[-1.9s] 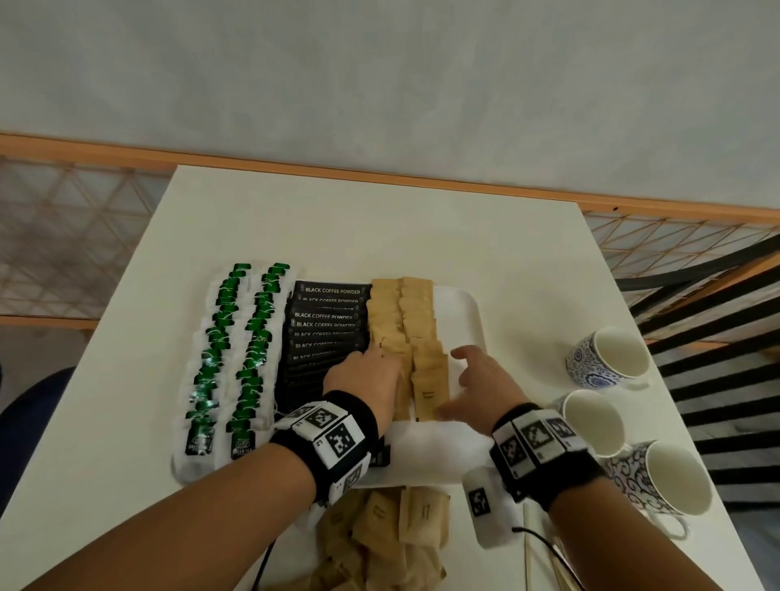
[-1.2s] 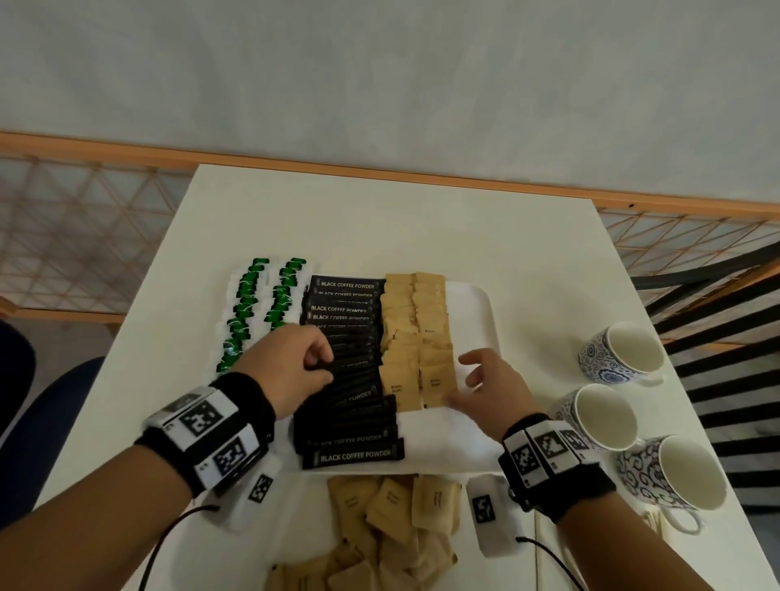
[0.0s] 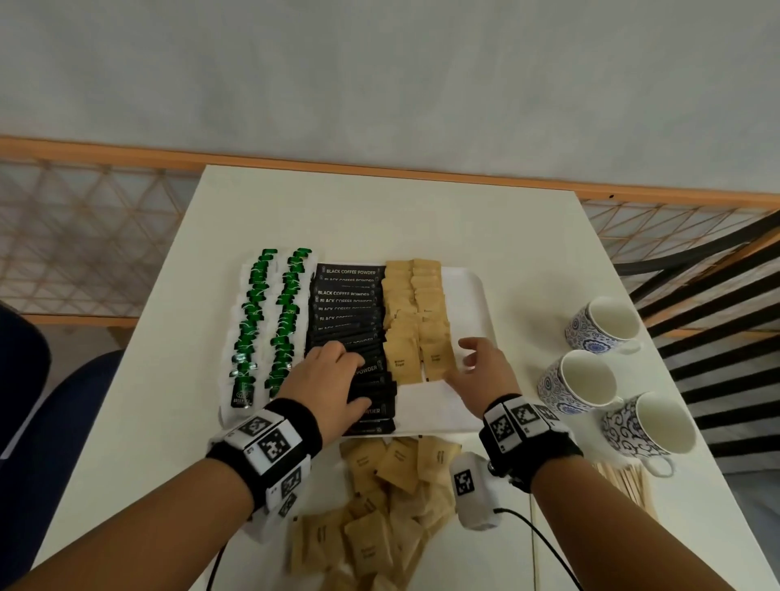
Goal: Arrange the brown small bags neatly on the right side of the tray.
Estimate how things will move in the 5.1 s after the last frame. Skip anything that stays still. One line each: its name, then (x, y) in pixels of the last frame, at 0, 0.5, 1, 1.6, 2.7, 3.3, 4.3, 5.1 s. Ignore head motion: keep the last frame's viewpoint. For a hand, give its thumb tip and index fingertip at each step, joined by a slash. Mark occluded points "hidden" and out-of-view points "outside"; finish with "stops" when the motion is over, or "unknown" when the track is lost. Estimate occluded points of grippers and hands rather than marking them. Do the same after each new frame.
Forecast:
bunch of brown sugar packets: (378, 512) (378, 512) (379, 506) (378, 492) (392, 532) (386, 469) (391, 442) (362, 381)
brown sugar packet: hidden hidden hidden hidden hidden hidden (417, 439) (440, 368)
left hand: (377, 391)/(366, 350) (351, 427)/(354, 413) outside/(362, 476) (352, 543)/(339, 493) outside/(375, 560) (366, 495)/(353, 478) (397, 495)/(398, 458) (365, 398)/(355, 374)
right hand: (447, 367)/(459, 340) (449, 421)/(443, 405) (410, 531)/(422, 445) (432, 504)/(425, 465) outside/(412, 563) (404, 483)/(417, 454) (422, 443)/(409, 436) (447, 368)/(438, 370)

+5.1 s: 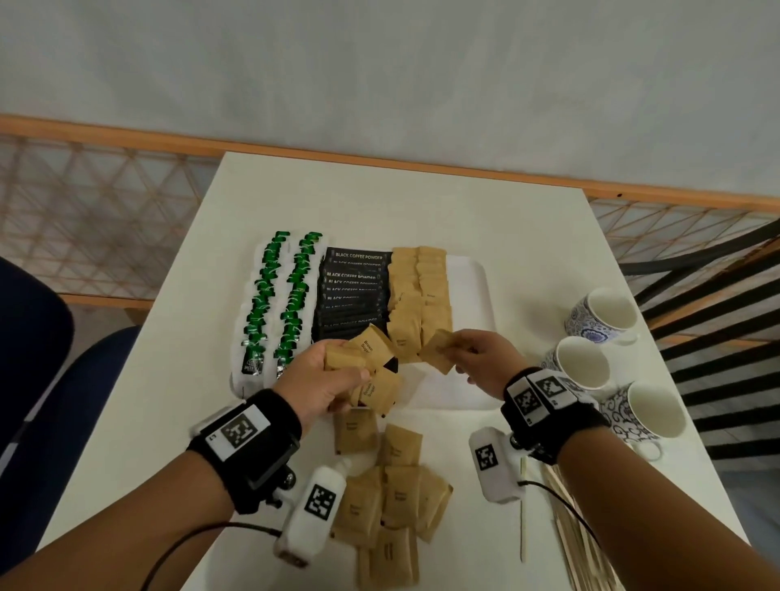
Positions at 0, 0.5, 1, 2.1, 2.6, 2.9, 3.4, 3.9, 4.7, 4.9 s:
bunch of brown sugar packets: (366, 363) (363, 345) (373, 352) (377, 354) (383, 352) (379, 347) (353, 335) (373, 352) (400, 353) (399, 359)
brown sugar packet: (440, 350) (409, 343) (410, 350) (405, 344) hidden hidden hidden hidden hidden hidden
brown sugar packet: hidden hidden hidden (394, 369) (401, 363) (404, 368) (411, 361) (411, 359) hidden hidden
brown sugar packet: hidden hidden hidden hidden hidden hidden hidden hidden (419, 352) (425, 371)
left hand: (367, 371)/(358, 348) (362, 348)/(355, 328) (374, 356)/(367, 335) (374, 354)/(371, 337) (381, 352)/(375, 334) (387, 352)/(382, 334) (354, 335)/(357, 324) (369, 353)/(371, 337) (396, 357)/(398, 341) (399, 360)/(405, 349)
right hand: (446, 349)/(438, 351) (414, 337)/(417, 319) (412, 343)/(421, 324) (445, 336)/(440, 328) (431, 321)/(430, 322) (404, 358)/(407, 353) (421, 364)/(426, 361) (416, 356)/(430, 361) (420, 362)/(414, 333) (419, 360)/(420, 358)

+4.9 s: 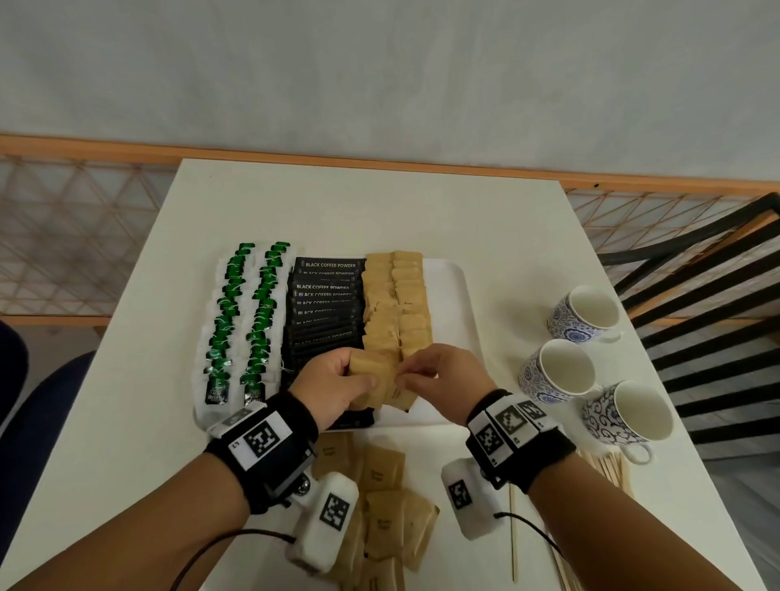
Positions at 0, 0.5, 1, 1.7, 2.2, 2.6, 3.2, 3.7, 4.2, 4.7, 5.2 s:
bunch of brown sugar packets: (374, 375) (360, 366) (369, 368) hidden hidden hidden hidden hidden hidden hidden hidden
brown sugar packet: (401, 390) (422, 378) (418, 368) (418, 362) (418, 362) hidden hidden hidden hidden hidden hidden
brown sugar packet: hidden (360, 366) (369, 368) (395, 388) (394, 396) (394, 396) (394, 396) (394, 396) (399, 392) (398, 383) (405, 394)
left hand: (375, 377)/(380, 365) (350, 367)/(353, 350) (356, 370)/(359, 354) (353, 339)/(361, 327) (359, 344)/(356, 321) (386, 293)/(395, 295) (386, 290)/(372, 308) (392, 338)/(381, 307) (400, 405)/(384, 351) (401, 382)/(385, 341) (412, 397)/(390, 360)
right hand: (396, 375)/(396, 374) (432, 376)/(437, 379) (431, 365)/(441, 370) (401, 382)/(413, 381) (413, 368)/(438, 328) (415, 332)/(428, 311) (407, 338)/(425, 310) (408, 375)/(436, 312) (412, 395)/(424, 316) (409, 374)/(420, 321) (410, 374)/(423, 324)

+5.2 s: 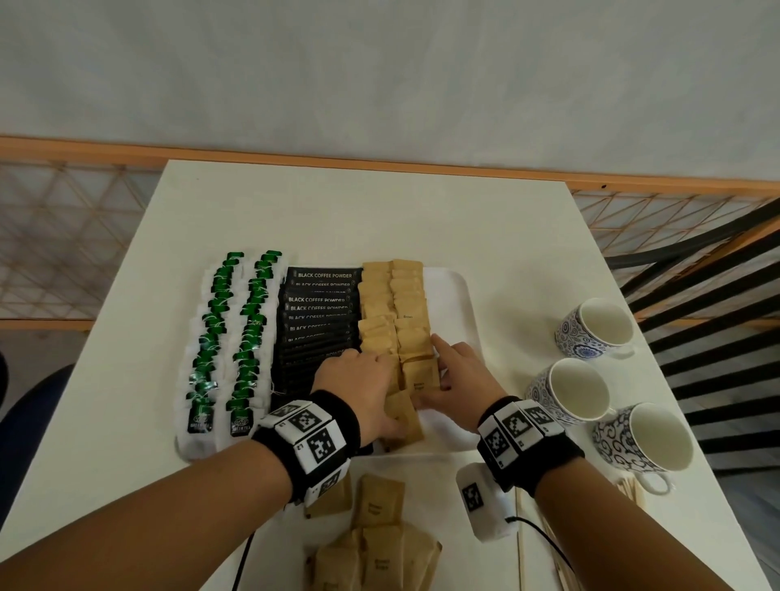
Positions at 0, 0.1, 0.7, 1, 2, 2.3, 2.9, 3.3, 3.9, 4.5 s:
brown sugar packet: (405, 418) (400, 412) (391, 383) (388, 386) (380, 377) (380, 377) (380, 377) (380, 377) (383, 379) (385, 373)
left hand: (412, 422)/(388, 381) (406, 417)/(390, 381) (389, 376)/(385, 351) (389, 387)/(377, 339) (355, 330)/(349, 290) (353, 318)/(381, 283) (346, 312)/(359, 284) (345, 344)/(355, 299) (381, 373)/(370, 324) (365, 365)/(369, 327)
right hand: (410, 396)/(423, 340) (409, 393)/(423, 339) (404, 372)/(419, 322) (405, 385)/(421, 337) (385, 388)/(432, 319) (385, 388)/(425, 325) (386, 387)/(426, 327) stops

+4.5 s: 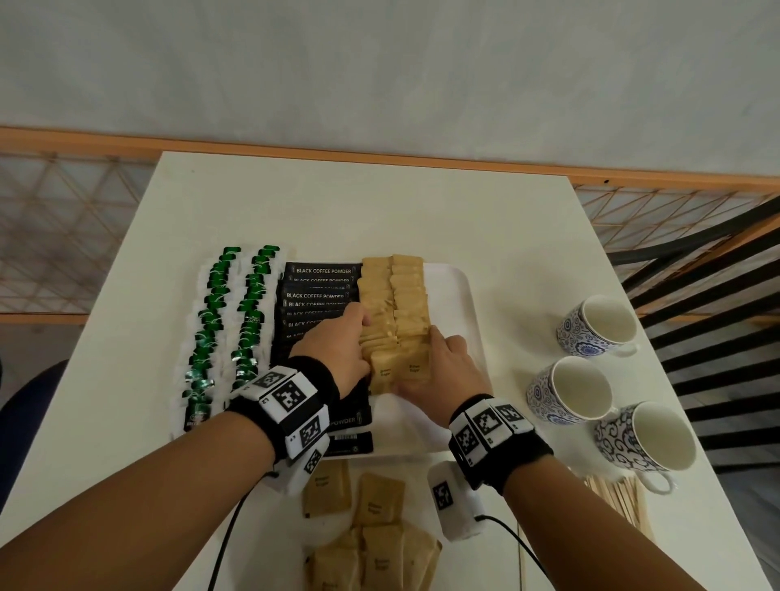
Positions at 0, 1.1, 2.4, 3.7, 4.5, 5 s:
bunch of brown sugar packets: (374, 534) (374, 534) (359, 503) (357, 528) (351, 534) (349, 529)
brown sugar packet: (385, 370) (391, 403) (391, 403) (391, 403) hidden hidden
left hand: (365, 363)/(369, 324) (333, 438)/(326, 427) (306, 501)/(332, 494) (345, 426)/(353, 414) (357, 518)/(347, 482) (337, 572)/(325, 504)
right hand: (385, 381)/(422, 327) (427, 434)/(432, 387) (375, 515)/(381, 498) (420, 371)/(435, 355) (394, 416)/(401, 409) (395, 421)/(402, 402)

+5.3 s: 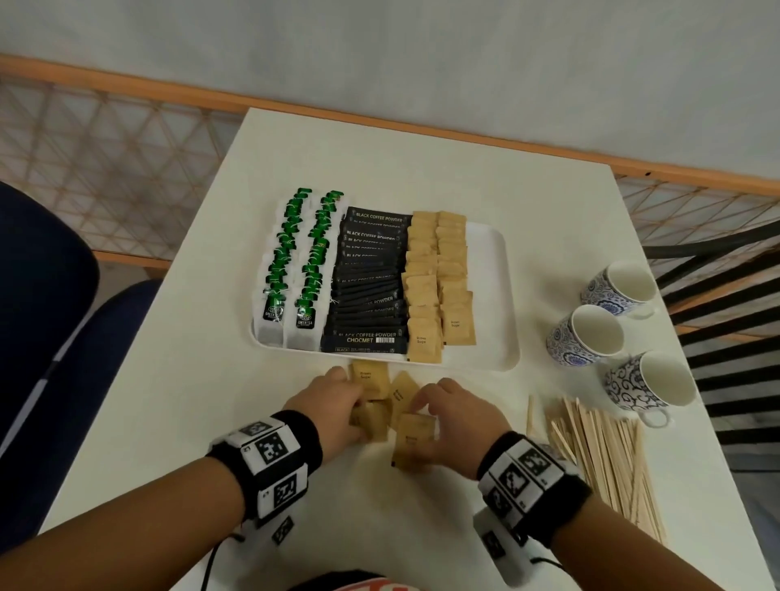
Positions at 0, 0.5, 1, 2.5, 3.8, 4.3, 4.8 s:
bunch of brown sugar packets: (390, 414) (401, 404) (398, 408) (404, 362) (404, 346) (415, 352) (381, 357)
left hand: (373, 431)/(365, 404) (380, 417)/(386, 385) (379, 423)/(364, 372) (404, 365)/(402, 347) (398, 343)/(407, 331) (424, 343)/(408, 342) (398, 331)/(394, 328)
right hand: (403, 446)/(408, 406) (424, 414)/(426, 383) (413, 416)/(411, 382) (457, 326)/(465, 303) (468, 343)/(473, 334) (462, 314)/(469, 304) (461, 332)/(458, 320)

